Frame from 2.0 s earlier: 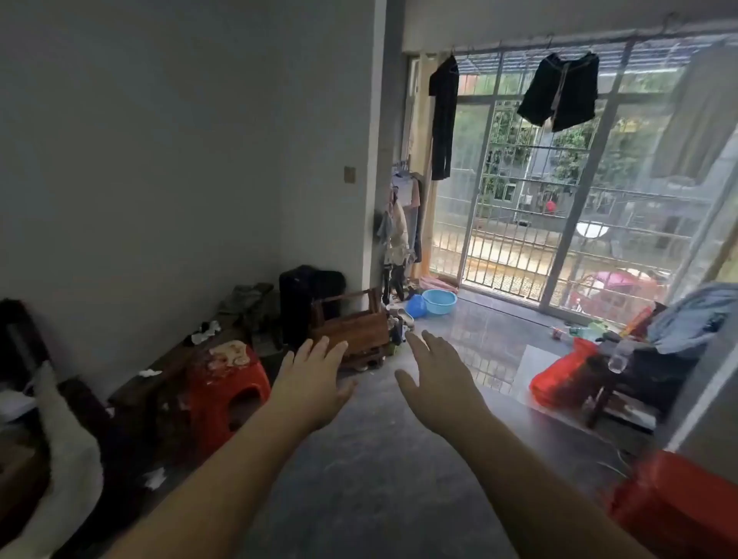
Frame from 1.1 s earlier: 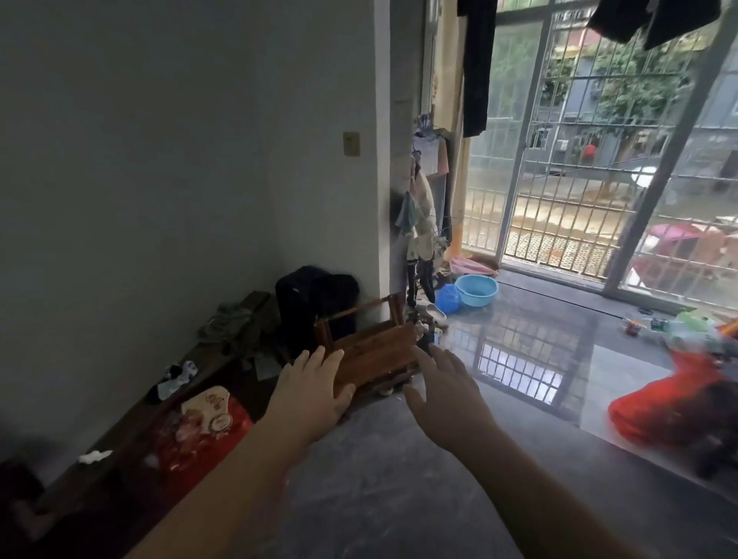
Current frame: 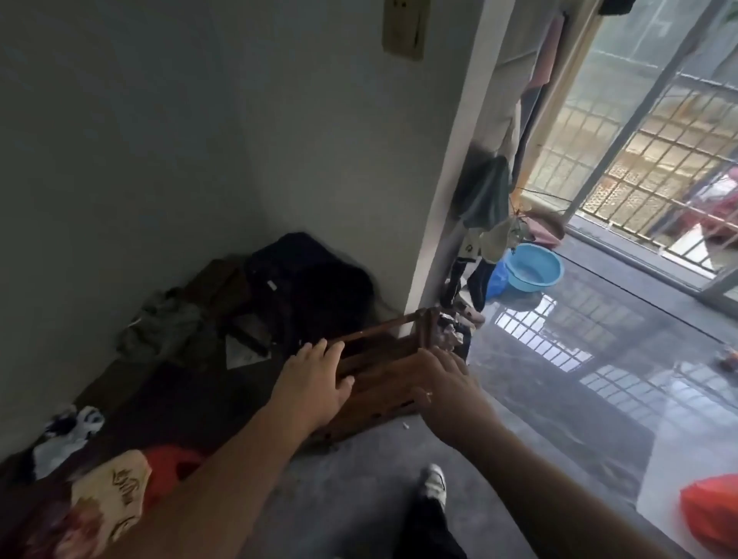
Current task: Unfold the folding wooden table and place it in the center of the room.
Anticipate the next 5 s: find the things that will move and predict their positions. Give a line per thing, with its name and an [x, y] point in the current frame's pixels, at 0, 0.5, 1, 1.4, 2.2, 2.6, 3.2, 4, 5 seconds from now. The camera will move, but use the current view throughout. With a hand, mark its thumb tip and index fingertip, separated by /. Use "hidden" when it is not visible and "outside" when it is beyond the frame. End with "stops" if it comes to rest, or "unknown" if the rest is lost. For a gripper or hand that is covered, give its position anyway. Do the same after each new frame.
folding wooden table: [376, 383] [376, 383] [376, 383] [376, 383] [385, 402] [386, 408] [358, 483] outside outside
left hand: [352, 371]/[340, 334] [376, 329]/[363, 309] [362, 343]/[353, 325] [359, 355]/[352, 334] [372, 392]/[374, 392] [351, 392]/[358, 391] [331, 525]/[335, 516] outside outside
right hand: [414, 386]/[420, 347] [405, 321]/[401, 305] [378, 336]/[371, 317] [383, 350]/[378, 334] [393, 382]/[389, 375] [395, 388]/[393, 383] [404, 491]/[412, 477] outside outside

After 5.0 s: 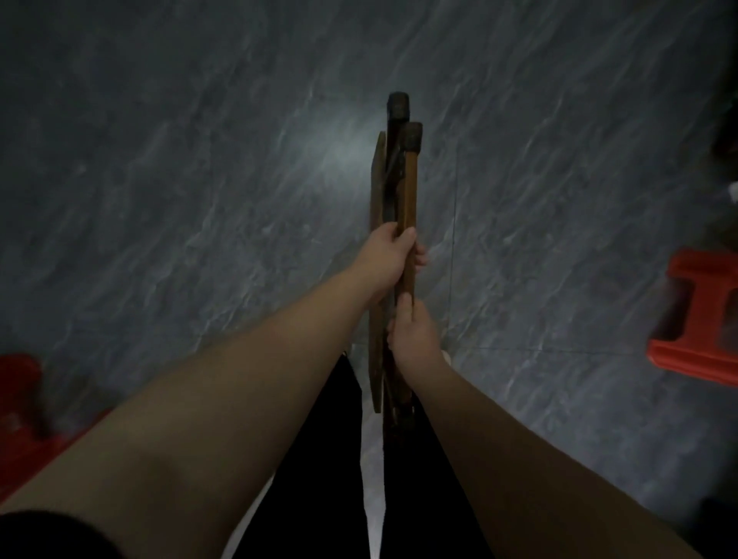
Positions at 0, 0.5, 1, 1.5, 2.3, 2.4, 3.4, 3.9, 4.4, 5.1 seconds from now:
folding wooden table: [394, 271] [394, 272] [394, 263] [394, 263] [394, 263] [394, 263] [399, 266] [382, 263] [393, 258] [380, 256]
left hand: [408, 231]/[415, 240] [412, 231]/[415, 240] [392, 320]/[380, 292] [347, 443]/[330, 391] [371, 447]/[354, 410] [378, 430]/[360, 392] [366, 399]/[352, 367] [303, 402]/[292, 374] [265, 405]/[271, 375] [226, 427]/[240, 384]
right hand: [403, 293]/[389, 312] [401, 292]/[388, 311] [438, 324]/[436, 305] [450, 445]/[457, 399] [423, 445]/[438, 414] [410, 428]/[429, 397] [424, 395]/[439, 369] [452, 408]/[459, 382] [490, 429]/[495, 397] [514, 451]/[495, 402]

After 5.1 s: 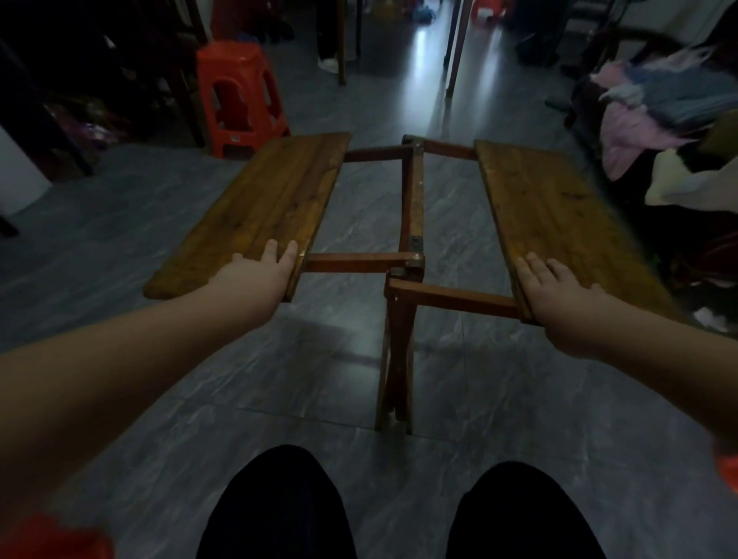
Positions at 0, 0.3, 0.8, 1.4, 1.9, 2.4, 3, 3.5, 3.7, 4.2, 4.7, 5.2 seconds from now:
folding wooden table: [411, 225] [419, 226] [442, 231] [470, 254] [467, 282] [457, 294] [461, 302] [464, 301] [467, 289] [471, 280] [468, 278] [466, 265]
left hand: [257, 296]/[293, 242] [291, 295]/[328, 235] [349, 320]/[380, 243] [386, 330]/[423, 265] [396, 363]/[432, 309] [398, 385]/[431, 333] [425, 397]/[449, 348] [436, 393]/[452, 352] [434, 396]/[453, 351] [449, 406]/[449, 356] [461, 425]/[456, 356] [459, 401]/[444, 340]
right hand: [560, 323]/[522, 256] [540, 310]/[497, 243] [516, 350]/[497, 275] [540, 375]/[518, 305] [523, 396]/[506, 330] [481, 400]/[476, 344] [472, 415]/[476, 353] [481, 406]/[477, 352] [485, 418]/[477, 351] [514, 437]/[503, 375] [537, 453]/[532, 382] [531, 426]/[524, 365]

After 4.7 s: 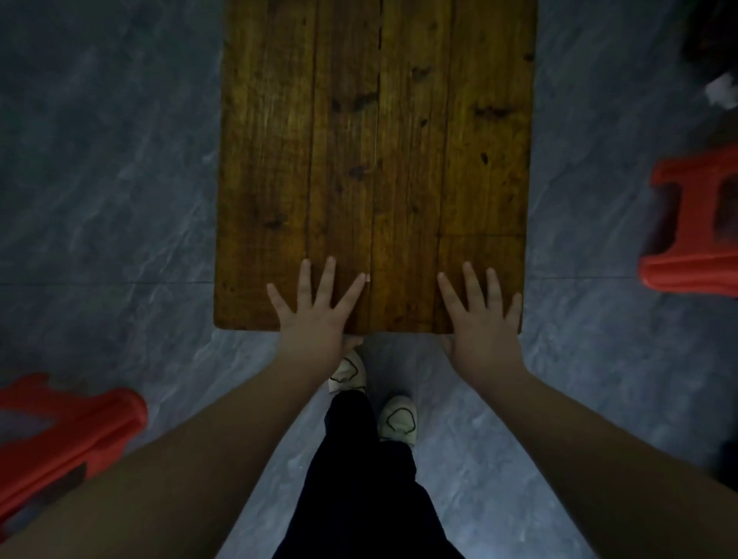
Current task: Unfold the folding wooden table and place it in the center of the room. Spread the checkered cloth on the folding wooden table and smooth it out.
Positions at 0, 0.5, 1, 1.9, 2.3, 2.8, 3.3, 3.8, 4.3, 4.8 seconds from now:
folding wooden table: [376, 156] [374, 133] [369, 65] outside outside outside stops
left hand: [367, 336]/[360, 269] [364, 315]/[347, 249] [364, 248]/[344, 185] [345, 142]/[325, 75] [351, 137]/[330, 69] [351, 145]/[330, 78] [347, 39]/outside [346, 40]/outside outside unknown
right hand: [441, 343]/[447, 278] [439, 322]/[441, 260] [436, 248]/[438, 191] [418, 144]/[420, 83] [425, 134]/[425, 74] [428, 144]/[427, 91] [379, 33]/outside [380, 41]/outside outside unknown

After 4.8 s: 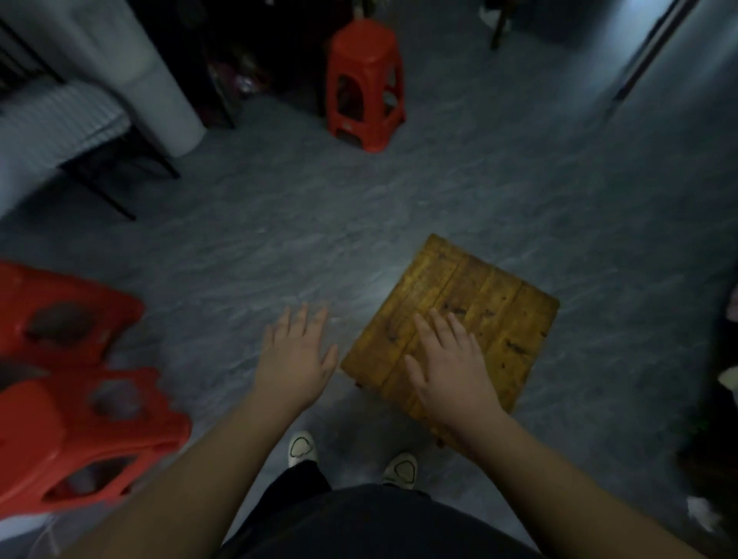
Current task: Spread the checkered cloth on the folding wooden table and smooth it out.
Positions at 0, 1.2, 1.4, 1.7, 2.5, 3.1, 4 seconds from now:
white checkered cloth: [60, 127] [60, 127] [60, 127] [60, 127] [60, 127] [60, 127] [46, 100]
left hand: [336, 344]/[318, 310] outside outside outside [14, 77]/[12, 72] [83, 124]/[76, 115] [58, 120]/[48, 104]
right hand: [409, 352]/[418, 312] outside [4, 71]/outside outside [55, 63]/[64, 58] [111, 113]/[129, 111] [65, 82]/[65, 83]

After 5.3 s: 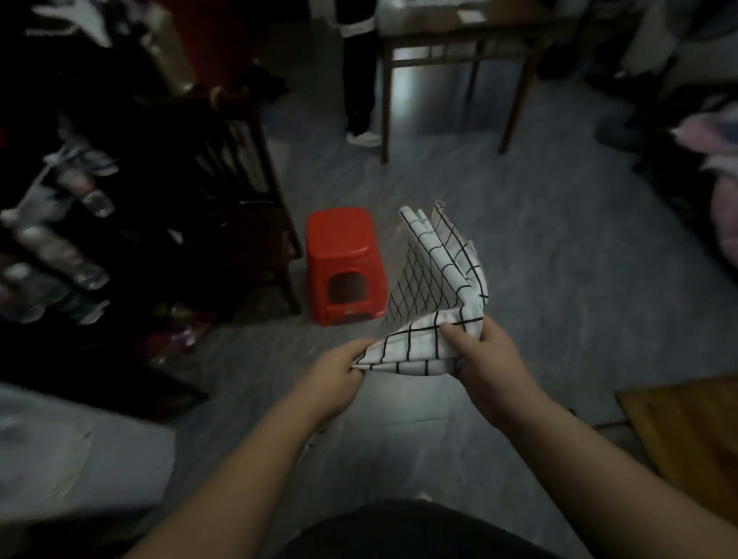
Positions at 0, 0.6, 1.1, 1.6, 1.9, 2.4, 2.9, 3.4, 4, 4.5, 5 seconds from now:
white checkered cloth: [432, 300] [604, 237] [723, 156] outside outside outside outside outside outside outside outside
left hand: [360, 371]/[386, 343] [547, 215]/[565, 212] [682, 154]/[696, 160] outside outside outside outside unknown
right hand: [439, 324]/[436, 317] [654, 216]/[647, 209] outside outside outside outside outside unknown

